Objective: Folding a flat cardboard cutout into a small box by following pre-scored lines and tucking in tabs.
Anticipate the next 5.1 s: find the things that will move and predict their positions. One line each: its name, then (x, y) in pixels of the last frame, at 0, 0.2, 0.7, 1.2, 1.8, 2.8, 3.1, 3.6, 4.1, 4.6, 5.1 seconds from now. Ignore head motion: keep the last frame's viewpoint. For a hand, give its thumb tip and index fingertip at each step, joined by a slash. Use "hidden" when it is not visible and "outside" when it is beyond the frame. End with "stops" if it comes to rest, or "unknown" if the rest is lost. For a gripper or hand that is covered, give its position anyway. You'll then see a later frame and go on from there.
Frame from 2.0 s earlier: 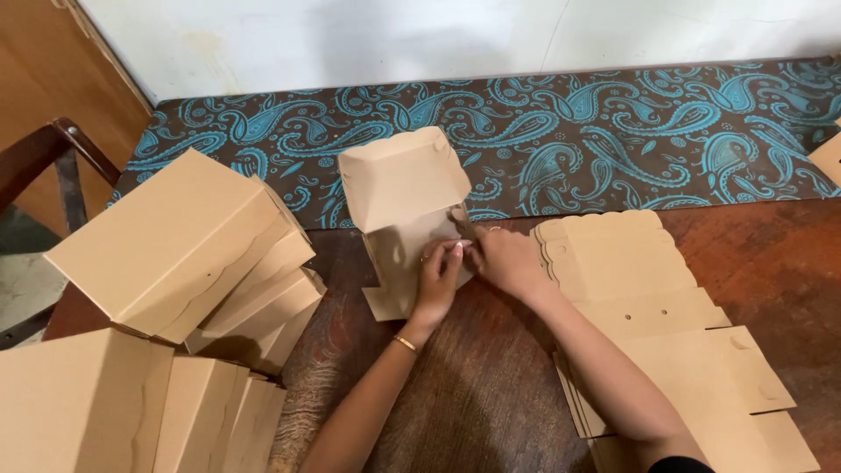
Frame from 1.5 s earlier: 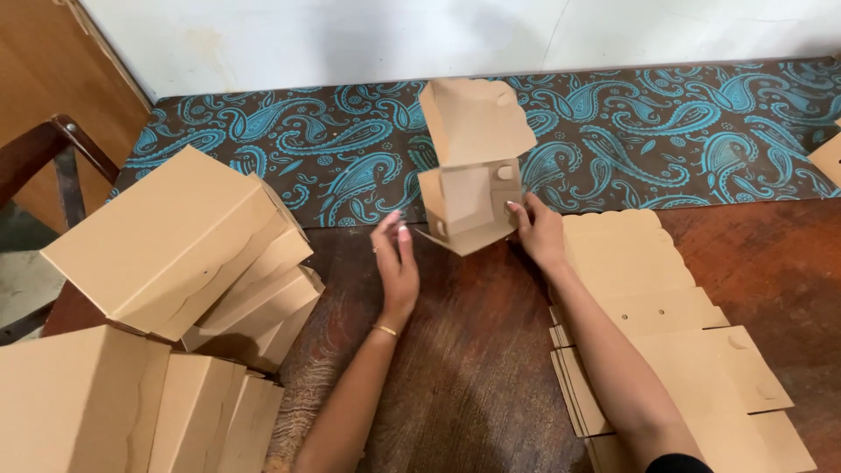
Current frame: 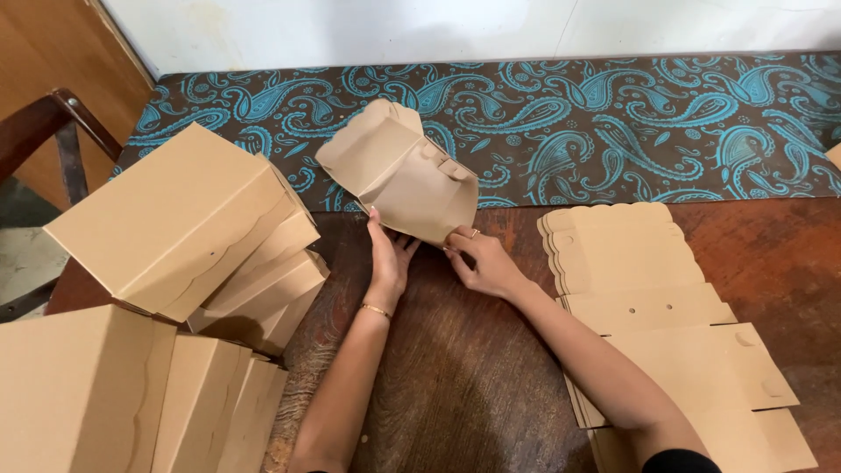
small brown cardboard box: (405, 181) (405, 181) (483, 199) (475, 251) (456, 196) (481, 190) (474, 188) (469, 186) stops
left hand: (370, 201)/(389, 205) (370, 200)/(388, 203) (431, 222)/(423, 229) (434, 232)/(425, 248) (441, 234)/(434, 258) (450, 229)/(455, 247) (452, 230)/(452, 248) (435, 223)/(442, 235) (431, 220)/(438, 230) stops
right hand: (448, 254)/(452, 256) (453, 248)/(458, 252) (439, 252)/(445, 238) (456, 246)/(449, 232) (467, 233)/(465, 174) (455, 226)/(465, 234) (462, 250)/(457, 236) (451, 235)/(452, 226) (443, 236)/(444, 219) (445, 235)/(447, 215) (451, 235)/(452, 209)

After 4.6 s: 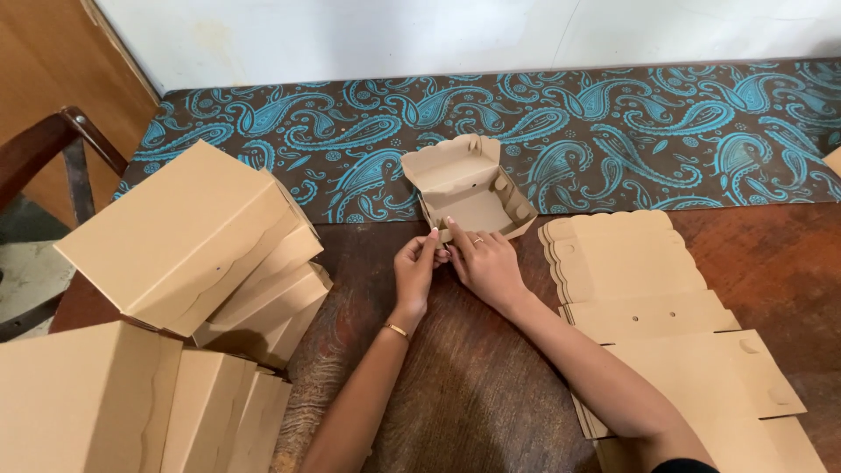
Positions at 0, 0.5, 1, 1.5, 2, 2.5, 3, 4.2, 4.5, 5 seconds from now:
small brown cardboard box: (468, 194) (473, 195) (473, 194) (476, 195) (476, 198) (464, 219) (467, 226) (454, 230) stops
left hand: (435, 230)/(443, 242) (434, 228)/(446, 240) (438, 231)/(446, 237) (437, 232)/(444, 237) (446, 233)/(445, 236) (448, 242)/(417, 219) (445, 261)/(419, 207) (399, 222)/(407, 225) (399, 219)/(397, 216) (396, 238)/(402, 208)
right hand: (449, 246)/(451, 227) (455, 246)/(456, 221) (459, 246)/(453, 227) (456, 247)/(455, 232) (453, 243)/(447, 236) (496, 202)/(489, 191) (500, 208)/(501, 197) (492, 212)/(498, 208) (501, 210)/(493, 206) (507, 223)/(487, 201)

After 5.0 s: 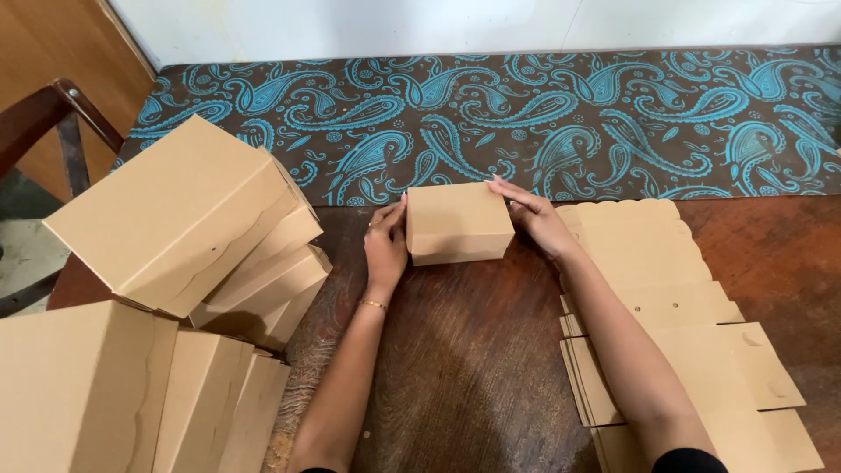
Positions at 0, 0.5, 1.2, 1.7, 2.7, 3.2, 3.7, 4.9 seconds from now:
small brown cardboard box: (459, 222) (454, 219) (455, 218) (455, 214) (389, 195) (347, 208) stops
left hand: (397, 223)/(404, 192) (419, 221)/(403, 188) (431, 227)/(435, 194) (457, 231)/(454, 202) (431, 233)/(436, 185) (417, 239)/(394, 191) (427, 243)/(402, 185) (471, 262)/(469, 222)
right hand: (511, 211)/(491, 187) (489, 217)/(484, 179) (488, 216)/(480, 187) (467, 220)/(459, 193) (469, 215)/(476, 179) (465, 219)/(469, 187) (464, 219)/(468, 187) (468, 237)/(462, 205)

